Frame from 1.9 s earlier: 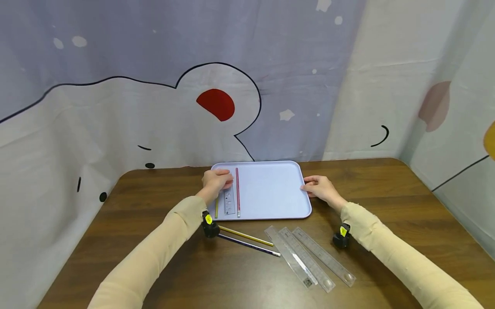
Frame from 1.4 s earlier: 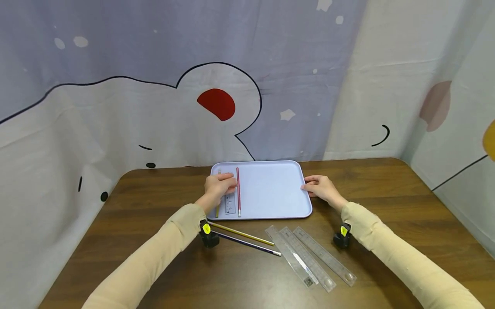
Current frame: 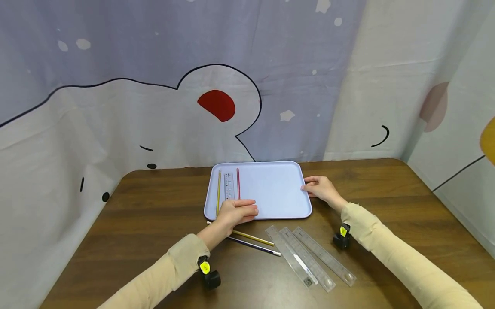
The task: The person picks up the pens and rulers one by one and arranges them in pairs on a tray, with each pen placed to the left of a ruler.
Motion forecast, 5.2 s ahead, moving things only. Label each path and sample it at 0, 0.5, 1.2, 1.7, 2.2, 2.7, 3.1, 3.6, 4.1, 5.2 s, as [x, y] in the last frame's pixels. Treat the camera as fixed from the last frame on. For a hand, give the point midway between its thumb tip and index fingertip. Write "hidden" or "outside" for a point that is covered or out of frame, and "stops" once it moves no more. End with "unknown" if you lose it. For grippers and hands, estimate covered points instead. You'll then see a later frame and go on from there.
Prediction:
clear plastic ruler with QR code: [290, 257] [290, 257] [290, 257] [291, 257] [295, 261] [298, 266] stops
left hand: [254, 206] [259, 215] [265, 220] [268, 222] [273, 224] [277, 229] [278, 231] [280, 235] [282, 237] [286, 242]

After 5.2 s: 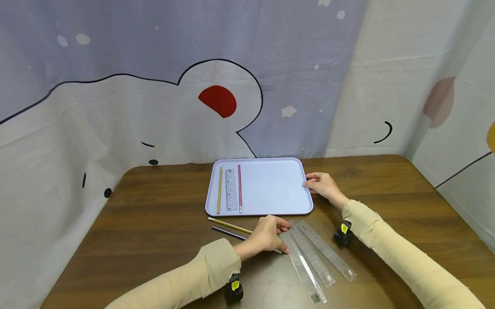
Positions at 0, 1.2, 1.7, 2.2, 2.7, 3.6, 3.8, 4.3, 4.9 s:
clear plastic ruler with QR code: [300, 266] [301, 266] [301, 266] [301, 268] [306, 266] [309, 259] [309, 258] stops

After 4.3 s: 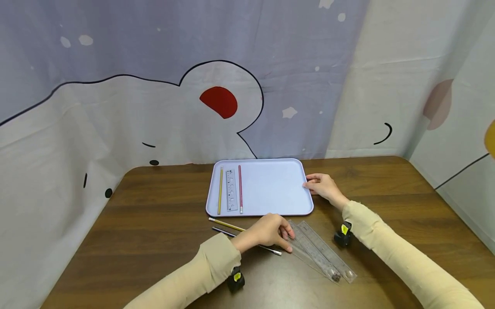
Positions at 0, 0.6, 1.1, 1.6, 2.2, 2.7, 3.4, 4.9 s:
clear plastic ruler with QR code: [309, 257] [310, 255] [309, 243] [301, 233] [288, 220] [283, 210] [270, 198] [253, 183]
left hand: [290, 244] [288, 239] [283, 238] [279, 238] [274, 229] [272, 222] [261, 210] [249, 190]

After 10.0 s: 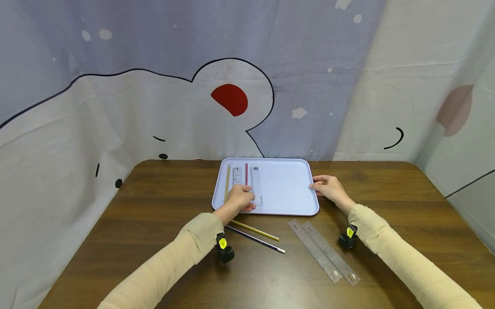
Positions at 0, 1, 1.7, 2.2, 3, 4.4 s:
left hand: [250, 192] [253, 195] [252, 200] [250, 206] [247, 222] [231, 233]

